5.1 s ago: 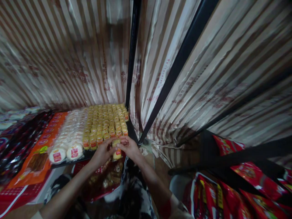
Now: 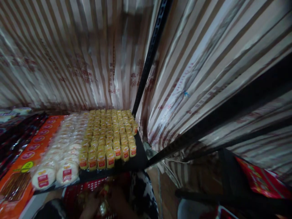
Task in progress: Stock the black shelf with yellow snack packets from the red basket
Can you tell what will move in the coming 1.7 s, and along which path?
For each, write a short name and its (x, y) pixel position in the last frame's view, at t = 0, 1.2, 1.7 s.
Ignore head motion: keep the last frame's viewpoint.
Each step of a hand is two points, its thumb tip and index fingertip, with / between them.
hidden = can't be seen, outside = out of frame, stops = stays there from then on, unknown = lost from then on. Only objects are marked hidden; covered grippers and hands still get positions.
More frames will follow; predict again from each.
yellow snack packet with red label: (104, 201) (135, 146) (142, 128)
left hand: (103, 198)/(105, 195) (132, 144)/(135, 131) (142, 129)/(146, 122)
right hand: (106, 194)/(102, 191) (137, 157)/(141, 144) (144, 144)/(144, 138)

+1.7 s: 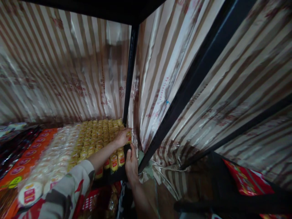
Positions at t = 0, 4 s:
yellow snack packet with red label: (129, 135) (124, 141)
right hand: (129, 150)/(131, 144) (99, 207)/(96, 208)

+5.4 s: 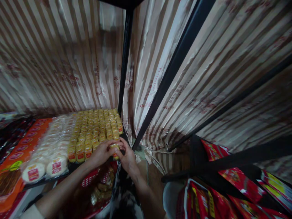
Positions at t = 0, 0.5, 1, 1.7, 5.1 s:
yellow snack packet with red label: (115, 151) (123, 126) (123, 128) (122, 126) (120, 133)
left hand: (116, 148)/(117, 143) (124, 123)/(124, 121) (123, 128)/(124, 128) (120, 127)/(123, 127) (97, 176)/(95, 173)
right hand: (115, 149)/(118, 138) (125, 139)/(127, 132) (123, 137)/(123, 132) (123, 139)/(122, 133) (105, 172)/(104, 173)

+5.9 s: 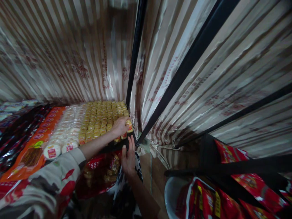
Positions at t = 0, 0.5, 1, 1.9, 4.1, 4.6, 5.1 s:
right hand: (126, 146)/(128, 137) (133, 134)/(132, 130) (131, 131)/(132, 129) (134, 131)/(132, 128) (98, 174)/(96, 172) (101, 169)/(97, 165) (104, 167)/(104, 161)

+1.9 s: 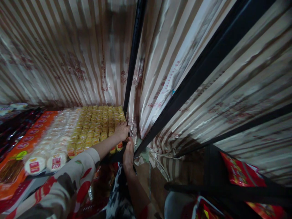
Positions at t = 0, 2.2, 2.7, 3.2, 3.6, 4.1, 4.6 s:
yellow snack packet with red label: hidden hidden (86, 183) (87, 183) (98, 185) (105, 162) (127, 138)
right hand: (130, 142)/(129, 137) (89, 190)/(86, 187) (92, 183)/(88, 178) (95, 184)/(95, 176) (102, 182)/(100, 166) (115, 162)/(115, 151) (125, 160)/(129, 149)

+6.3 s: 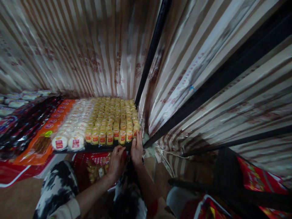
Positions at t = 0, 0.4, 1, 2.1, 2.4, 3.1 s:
left hand: (122, 155)/(126, 148) (118, 147)/(118, 143) (120, 144)/(119, 142) (122, 143)/(121, 139) (123, 144)/(124, 139) (120, 146)/(122, 139)
right hand: (135, 139)/(137, 132) (132, 142)/(132, 133) stops

